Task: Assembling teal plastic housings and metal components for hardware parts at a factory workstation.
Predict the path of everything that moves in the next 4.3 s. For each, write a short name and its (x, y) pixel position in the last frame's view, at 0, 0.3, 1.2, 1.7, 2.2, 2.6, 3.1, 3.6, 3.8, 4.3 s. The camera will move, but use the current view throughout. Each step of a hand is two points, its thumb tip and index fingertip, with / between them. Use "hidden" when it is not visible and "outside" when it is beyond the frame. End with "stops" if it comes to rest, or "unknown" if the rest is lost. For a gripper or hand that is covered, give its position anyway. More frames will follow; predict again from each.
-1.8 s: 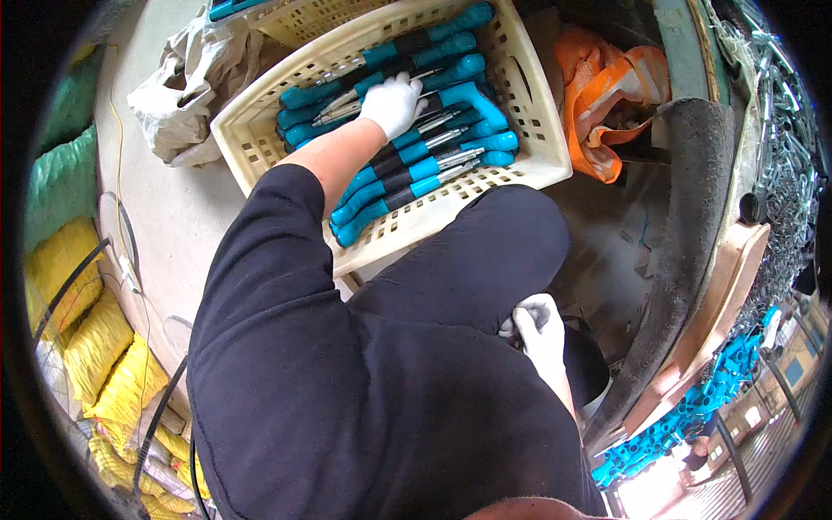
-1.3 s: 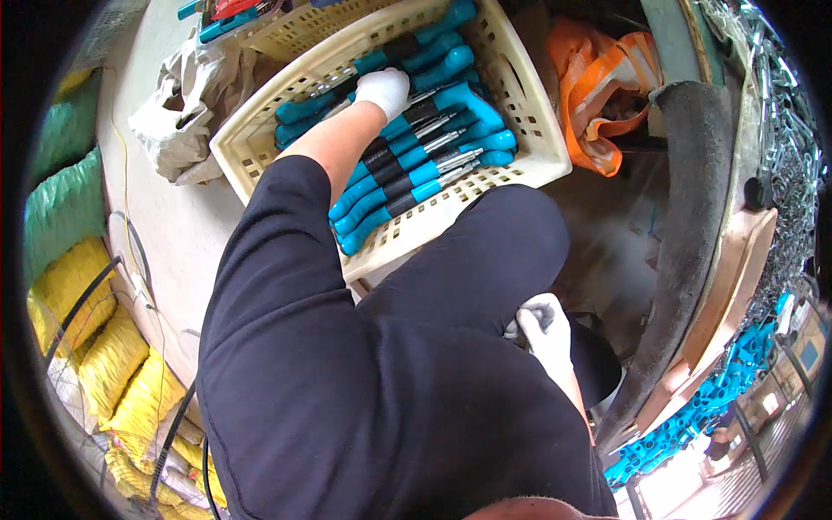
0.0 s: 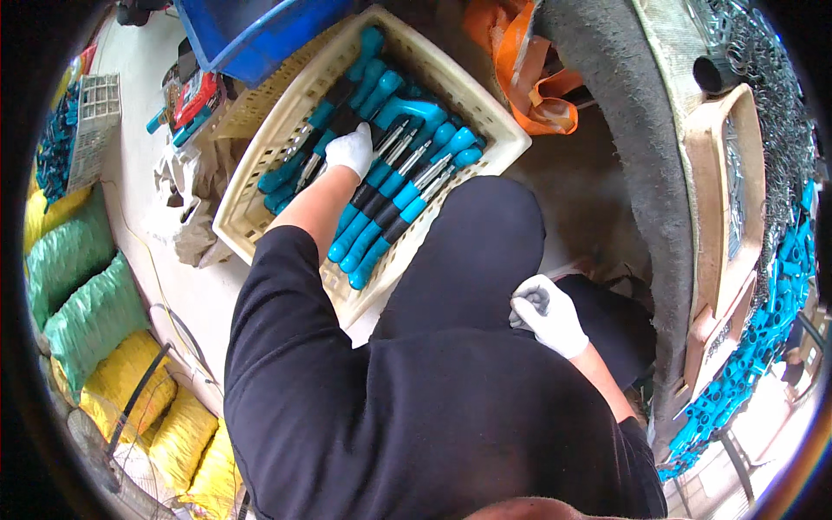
slotted metal tube with shaft: hidden hidden hidden hidden hidden (746, 350) (734, 338) (748, 350) (741, 362) (685, 400)
short shiny metal sleeve: hidden hidden hidden hidden hidden hidden hidden hidden (768, 357) (693, 398)
left hand: (371, 150)/(361, 137) (367, 149)/(360, 139) (355, 159)/(349, 158) (592, 1)/(590, 6) unknown

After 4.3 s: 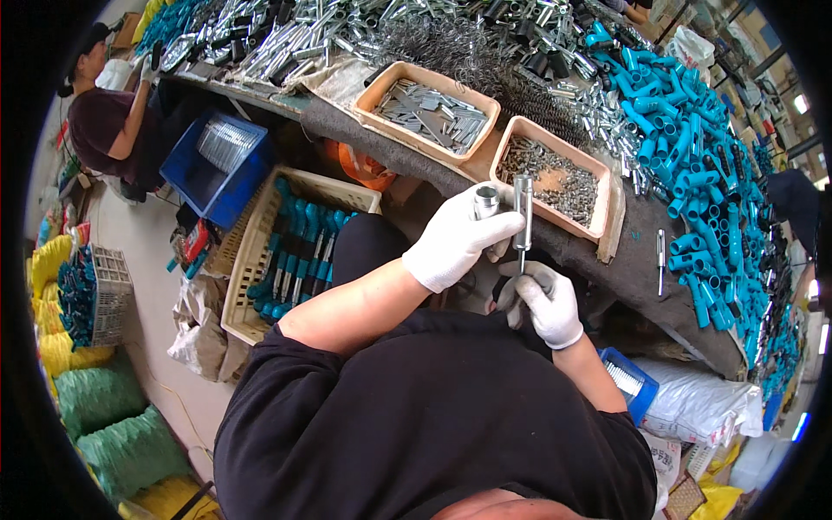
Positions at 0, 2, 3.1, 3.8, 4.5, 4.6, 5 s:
slotted metal tube with shaft: (523, 221) (527, 275) (544, 289) (544, 289) (566, 290) (561, 284) (518, 255)
short shiny metal sleeve: (486, 201) (541, 260) (558, 275) (556, 276) hidden hidden hidden
thin metal rod with flat end: hidden hidden hidden hidden (587, 318) (580, 296) (545, 274)
left hand: (518, 216)/(520, 208) (533, 259)/(531, 271) (553, 278)/(544, 285) (550, 279)/(544, 287) (569, 320)/(559, 322) (563, 314)/(554, 315) (525, 287)/(519, 292)
right hand: (522, 277)/(503, 272) (593, 378)/(598, 380) (581, 377)/(583, 379) (599, 372)/(601, 372) (604, 309)/(603, 298) (585, 299)/(584, 286) (542, 285)/(551, 257)

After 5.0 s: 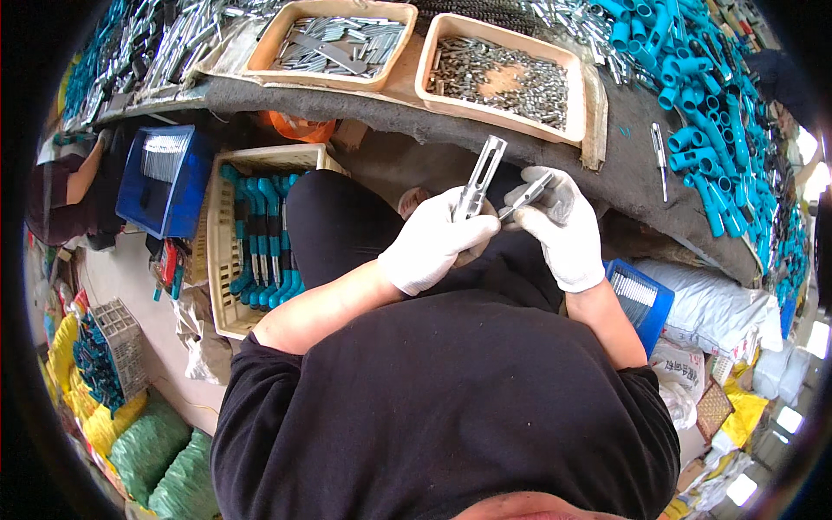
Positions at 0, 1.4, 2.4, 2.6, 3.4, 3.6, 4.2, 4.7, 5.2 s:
slotted metal tube with shaft: (478, 183) (491, 223) (461, 177) (453, 174) (440, 174) (435, 165) (463, 199) (504, 228) (510, 210)
thin metal rod with flat end: (520, 200) (538, 205) hidden hidden hidden hidden hidden hidden hidden
dark coil spring: hidden hidden hidden hidden hidden hidden (561, 155) (538, 212) (542, 190)
left hand: (495, 223)/(488, 229) (460, 232)/(483, 233) (431, 192)/(467, 188) (426, 190)/(459, 183) (419, 186)/(448, 186) (416, 176)/(442, 178) (447, 202)/(458, 219) (485, 239)/(498, 238) (497, 218)/(498, 231)
right hand: (518, 215)/(524, 177) (537, 215)/(535, 192) (493, 137)/(472, 148) (485, 132)/(464, 146) (583, 30)/(575, 19) (574, 43)/(558, 26) (588, 153)/(575, 131) (591, 189)/(585, 165) (724, 155)/(733, 149)

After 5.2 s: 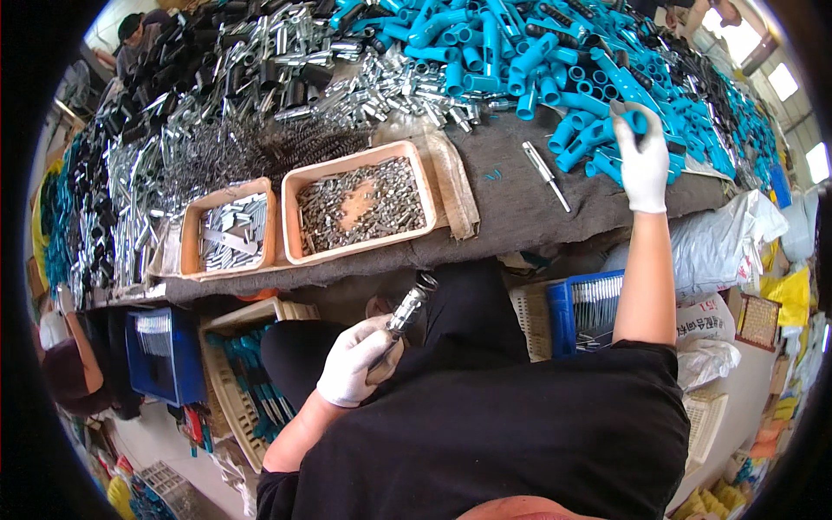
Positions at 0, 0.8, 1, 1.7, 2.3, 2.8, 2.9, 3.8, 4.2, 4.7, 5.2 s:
slotted metal tube with shaft: (403, 316) (382, 330) (381, 347) (351, 371) hidden hidden hidden hidden hidden hidden hidden
dark coil spring: (424, 285) (395, 306) (398, 327) hidden hidden hidden hidden hidden hidden hidden hidden
teal plastic housing: (629, 126) (455, 264) (432, 287) (366, 340) (320, 360) (289, 326) (288, 324) (298, 334) (309, 330) (323, 322) (324, 296)
small flat metal strip: hidden hidden hidden hidden hidden hidden (266, 223) (300, 330) (304, 328) hidden hidden
left hand: (388, 330)/(404, 335) (364, 351)/(388, 333) (365, 367)/(385, 349) (339, 347)/(371, 352) (303, 355)/(339, 337) (274, 339)/(301, 319) (273, 337)/(298, 317) (289, 345)/(308, 322) (300, 344)/(324, 321) (317, 346)/(327, 317) (312, 333)/(341, 331)
right hand: (606, 123)/(614, 109) (468, 267)/(456, 244) (439, 285)/(425, 264) (356, 324)/(370, 319) (299, 322)/(301, 319) (266, 213)/(262, 213) (265, 215)/(262, 214) (304, 321)/(293, 314) (319, 333)/(302, 330) (332, 341)/(317, 270) (331, 309)/(314, 241)

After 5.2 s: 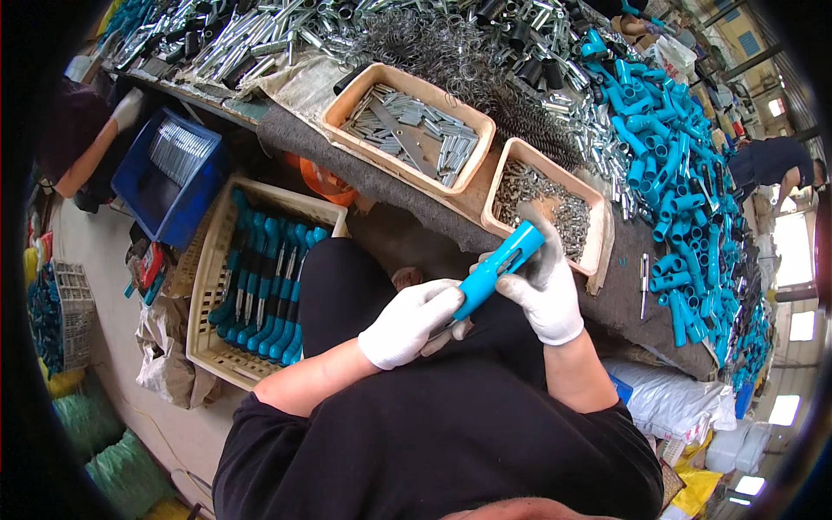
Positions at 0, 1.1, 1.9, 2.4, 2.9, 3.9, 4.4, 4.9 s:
teal plastic housing: (497, 269) (478, 258) (479, 272) (480, 289) (527, 293) (594, 304) (580, 324) (519, 314)
left hand: (463, 294)/(476, 306) (447, 271)/(454, 293) (441, 288)/(441, 314) (445, 304)/(457, 323) (498, 315)/(504, 307) (561, 322)/(589, 293) (556, 342)/(552, 337) (505, 339)/(509, 340)
right hand: (497, 285)/(518, 217) (477, 270)/(496, 208) (478, 284)/(497, 222) (484, 298)/(510, 239) (536, 307)/(558, 245) (628, 312)/(639, 297) (580, 341)/(615, 283) (527, 323)/(539, 257)

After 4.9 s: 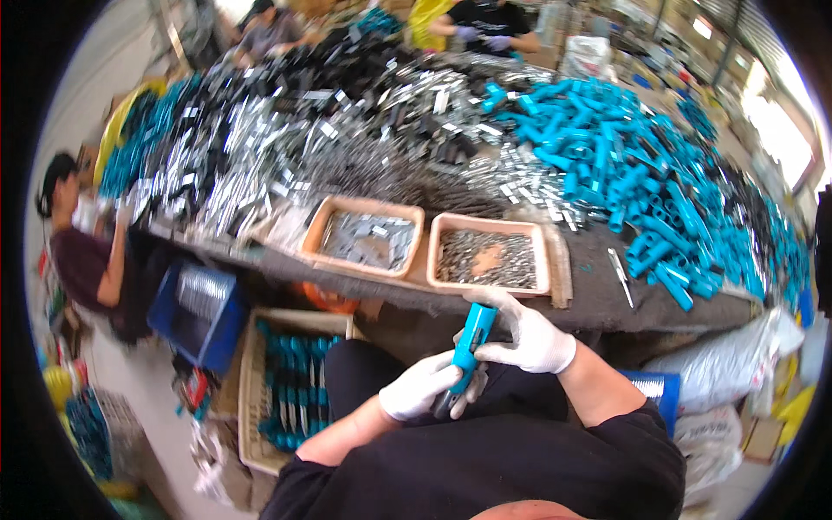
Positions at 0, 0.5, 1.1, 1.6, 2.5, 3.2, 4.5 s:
teal plastic housing: (471, 346) (400, 326) (403, 321) (417, 328) (435, 328) (426, 330) (447, 341)
left hand: (459, 367)/(480, 371) (398, 341)/(422, 336) (401, 339)/(423, 335) (420, 345)/(435, 340) (436, 347)/(448, 347) (438, 355)/(433, 346) (447, 372)/(437, 354)
right hand: (480, 350)/(468, 297) (439, 173)/(433, 166) (471, 145)/(474, 125) (524, 243)/(517, 238) (494, 249)/(492, 245) (437, 345)/(435, 336) (445, 357)/(449, 333)

